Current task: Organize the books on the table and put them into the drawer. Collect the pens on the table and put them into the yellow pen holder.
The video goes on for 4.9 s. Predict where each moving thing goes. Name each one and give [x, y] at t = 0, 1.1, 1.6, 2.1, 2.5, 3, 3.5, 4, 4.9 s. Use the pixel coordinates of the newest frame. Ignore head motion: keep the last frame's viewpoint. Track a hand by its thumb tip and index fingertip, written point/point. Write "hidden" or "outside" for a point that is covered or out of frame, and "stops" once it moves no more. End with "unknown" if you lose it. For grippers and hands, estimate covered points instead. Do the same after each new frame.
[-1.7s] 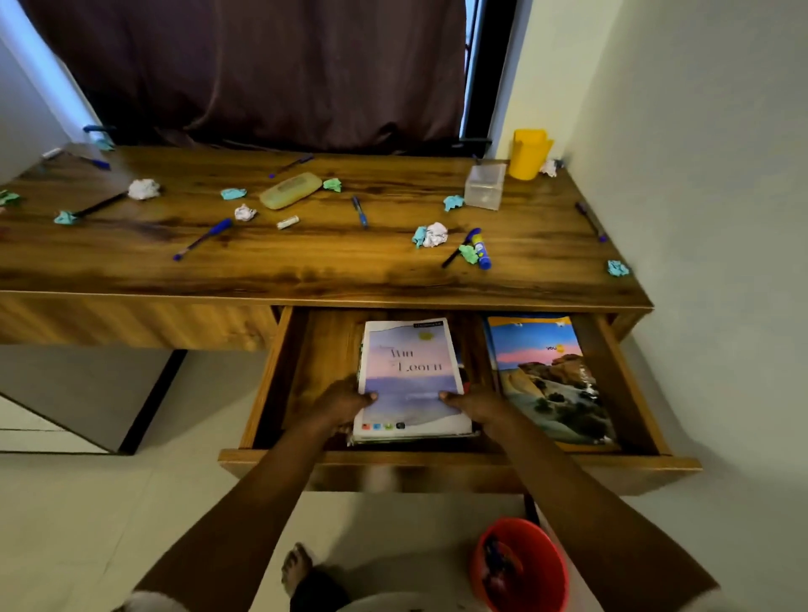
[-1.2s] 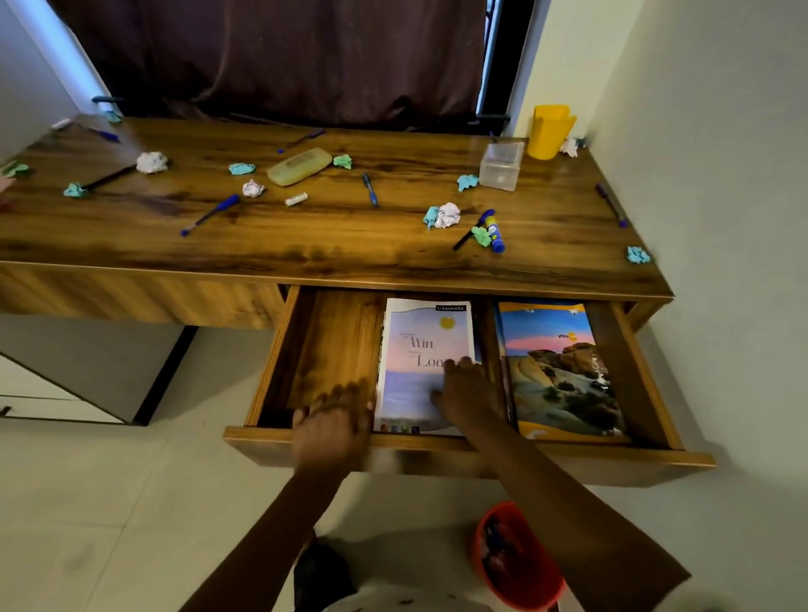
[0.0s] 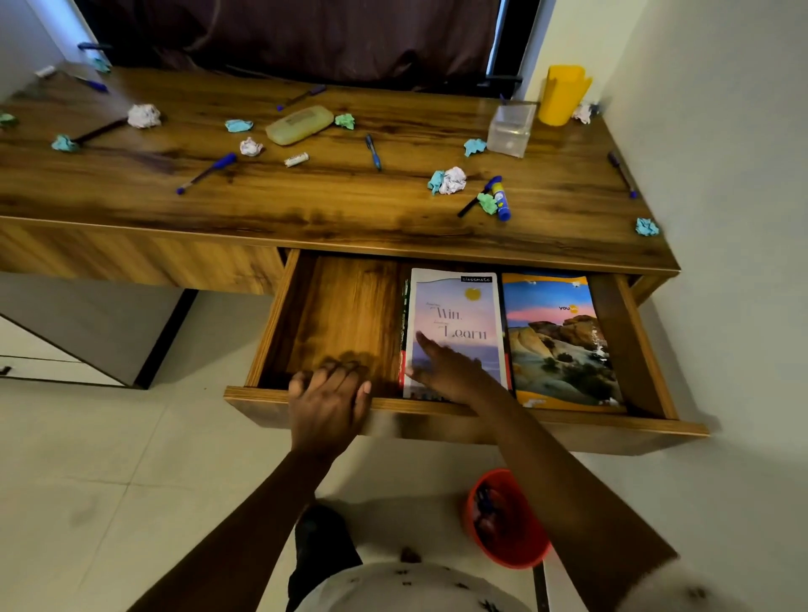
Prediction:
wooden desk drawer: [462, 351] [453, 289] [444, 278] [471, 271] stops
clear ballpoint pen with blue cap: [621, 174] [621, 174] [621, 174] [621, 174] [621, 174] [618, 162] [573, 150] [492, 101] [464, 122]
clear ballpoint pen with blue cap: [506, 104] [506, 104] [506, 104] [506, 104] [506, 104] [506, 104] [506, 104] [506, 104] [533, 3]
left hand: [365, 379]/[356, 378] [400, 286]/[386, 241] [400, 258]/[394, 224] [405, 258]/[402, 211] [513, 184]/[511, 173] [564, 181]/[559, 159] [566, 116]/[564, 142] [490, 72]/[503, 65] [459, 85]/[473, 82]
right hand: [406, 366]/[419, 330] [435, 280]/[457, 245] [446, 265]/[450, 234] [441, 257]/[446, 231] [581, 187]/[587, 186] [614, 177]/[622, 164] [574, 161]/[580, 141] [545, 56]/[540, 55] [528, 10]/[539, 1]

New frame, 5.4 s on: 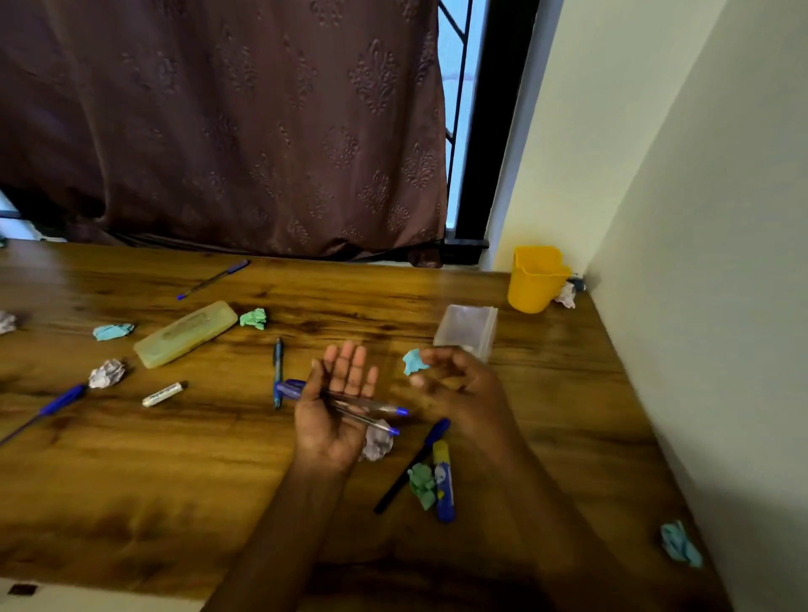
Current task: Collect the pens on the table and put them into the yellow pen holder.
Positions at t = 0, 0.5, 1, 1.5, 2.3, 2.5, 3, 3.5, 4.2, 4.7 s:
clear ballpoint pen with blue cap: [343, 411] [205, 539] outside [93, 565] [131, 438] [118, 431] [16, 386] outside hidden hidden
clear ballpoint pen with blue cap: [347, 399] [227, 521] [164, 593] [118, 547] [153, 429] [138, 420] [40, 378] hidden hidden hidden
black pen with blue cap: [412, 466] [427, 448] [303, 488] [159, 524] [172, 421] [165, 414] [68, 373] hidden hidden hidden
teal blue pen: [278, 371] [278, 371] [278, 371] [278, 371] [268, 377] [208, 334] [47, 360] outside outside outside
clear ballpoint pen with blue cap: [213, 279] [213, 279] [213, 279] [213, 279] [213, 279] [213, 279] [213, 279] [221, 274] outside hidden
clear pen with bright blue grip: [40, 415] [40, 415] [40, 415] [40, 415] [40, 415] [40, 415] [40, 415] [40, 415] [40, 415] [40, 436]
left hand: [334, 349]/[346, 340] [210, 486]/[248, 437] [153, 530]/[199, 502] [99, 483]/[136, 461] [117, 387]/[144, 371] [84, 387]/[126, 365] [14, 340]/[19, 331] outside outside outside
right hand: [411, 380]/[417, 358] [400, 531]/[389, 516] [289, 553]/[287, 528] [92, 600]/[127, 583] [267, 332]/[270, 325] [234, 317]/[246, 310] [97, 321]/[102, 314] [168, 288]/[167, 282] outside outside

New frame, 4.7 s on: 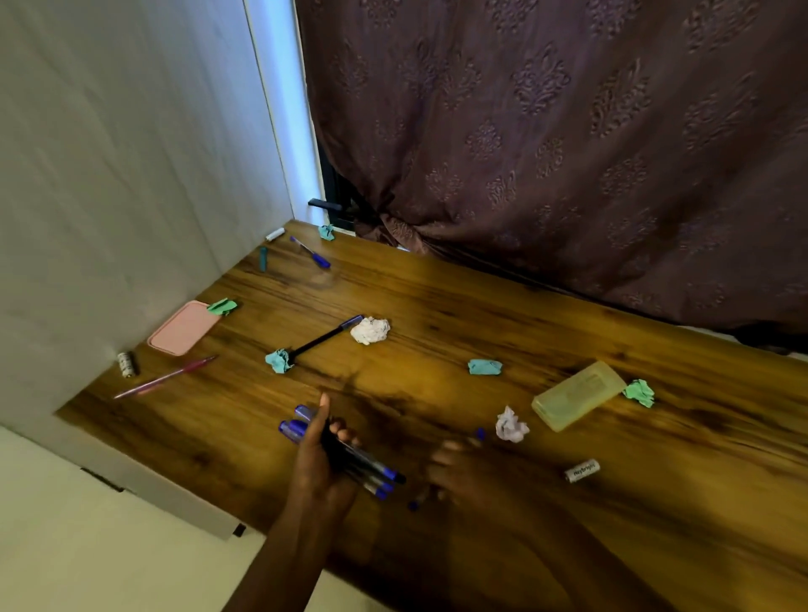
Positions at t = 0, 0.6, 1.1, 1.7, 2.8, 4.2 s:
teal blue pen: [342, 425] [306, 455] hidden hidden hidden hidden
clear pen with bright blue grip: [444, 473] [313, 417] [94, 448] [53, 443] hidden hidden
red pen: [165, 376] [165, 376] [165, 376] [151, 380] [170, 408] [236, 303]
black pen with dark blue cap: [326, 336] [326, 336] [326, 336] [326, 336] [332, 332] [240, 293]
left hand: [331, 393]/[332, 423] [260, 418]/[291, 400] [58, 411]/[64, 415] [32, 408]/[38, 400] [134, 359]/[156, 365] [211, 263]/[214, 265]
right hand: [444, 492]/[430, 495] [332, 434]/[341, 421] [182, 378]/[180, 376] [136, 400]/[103, 382] [301, 371]/[295, 353] [280, 271]/[280, 270]

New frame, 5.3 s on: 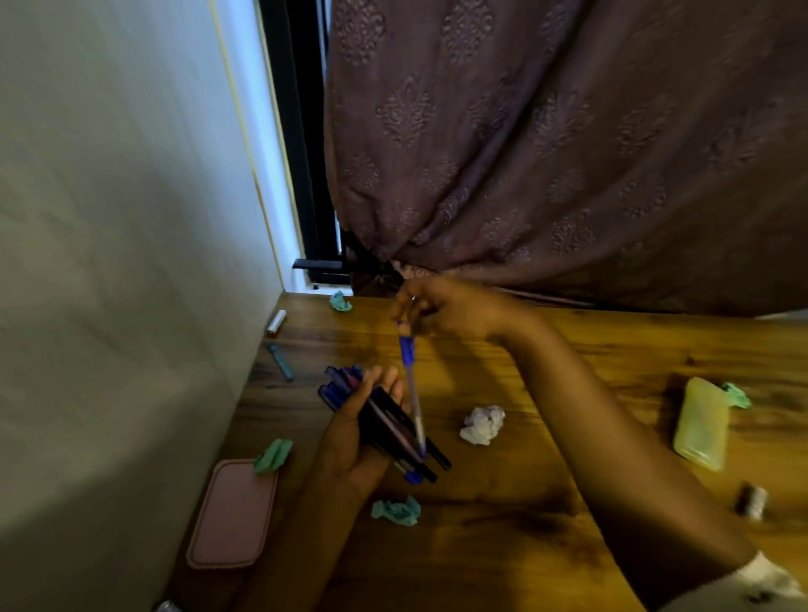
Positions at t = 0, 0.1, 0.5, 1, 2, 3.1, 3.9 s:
red pen: [389, 424] [416, 429] [605, 482] outside outside outside outside
black pen with dark blue cap: [410, 427] [439, 437] hidden hidden hidden hidden hidden
clear pen with bright blue grip: [413, 391] [426, 416] [607, 467] hidden hidden hidden hidden
left hand: [375, 377]/[388, 364] [399, 379]/[412, 365] [612, 450]/[569, 419] outside outside outside outside
right hand: [403, 332]/[391, 319] [405, 360]/[399, 351] [668, 412]/[663, 411] outside outside outside outside

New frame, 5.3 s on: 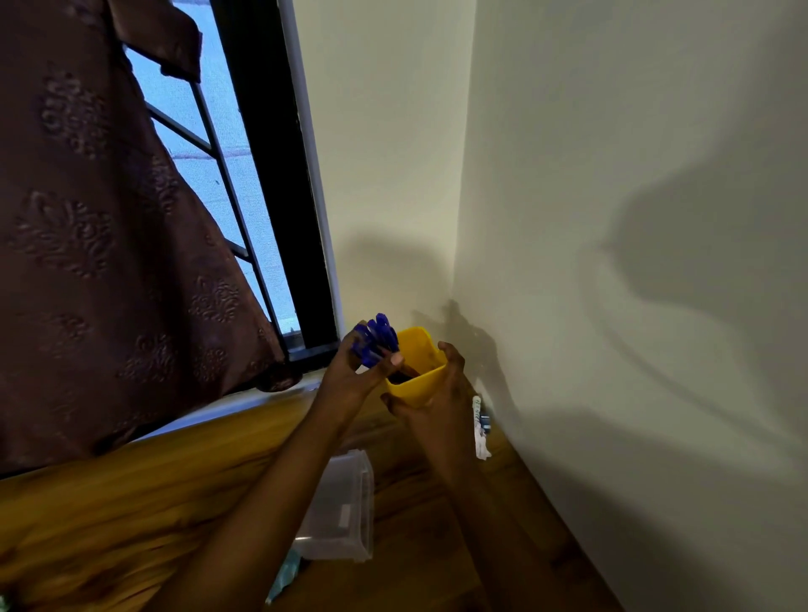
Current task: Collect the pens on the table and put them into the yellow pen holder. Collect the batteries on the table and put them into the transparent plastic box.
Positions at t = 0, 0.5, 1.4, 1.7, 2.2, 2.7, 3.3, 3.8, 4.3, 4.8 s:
red pen: [389, 357] [418, 343] [427, 336] stops
yellow pen holder: [415, 366] [433, 357] [438, 349] stops
white battery: [477, 408] [477, 408] [477, 408] [477, 408] [477, 408] [477, 408] [477, 408] [477, 408] [462, 420] [439, 439]
left hand: [404, 355]/[378, 331] [351, 418]/[338, 389] [358, 432]/[338, 392] [357, 431]/[337, 392] [313, 407]/[319, 396] [226, 581]/[222, 556] outside outside [456, 519]/[453, 478] [403, 510]/[415, 492]
right hand: [382, 395]/[439, 340] [402, 369]/[454, 332] [417, 370]/[459, 337] [413, 363]/[463, 325] [509, 452]/[504, 435] [496, 455]/[497, 445] outside outside/[534, 577] [461, 384]/[465, 384] [433, 433]/[429, 419]

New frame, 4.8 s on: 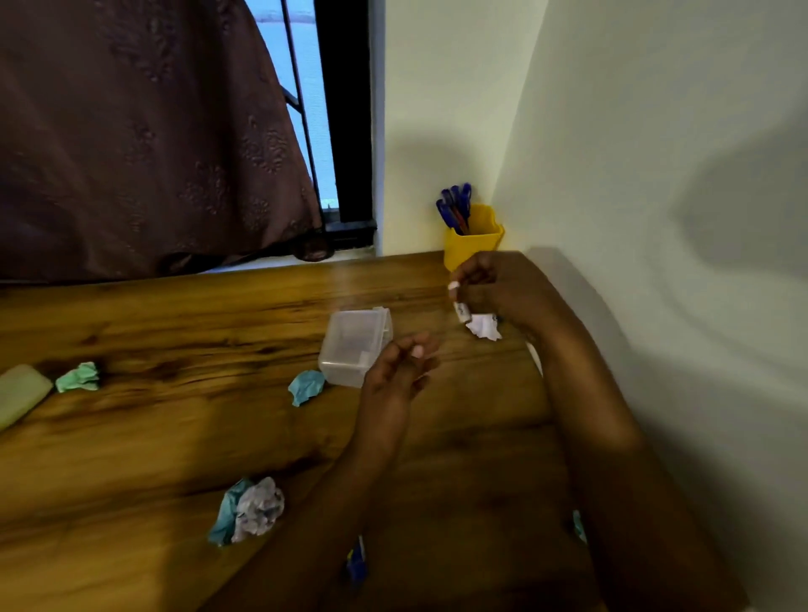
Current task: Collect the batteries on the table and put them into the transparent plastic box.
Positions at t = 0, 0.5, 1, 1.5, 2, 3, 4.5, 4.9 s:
white battery: [458, 302] [155, 585] outside outside outside hidden outside outside
left hand: [418, 345]/[430, 335] [90, 530]/[158, 495] outside outside outside unknown
right hand: [455, 291]/[453, 280] [60, 588]/[41, 556] outside outside outside outside outside outside

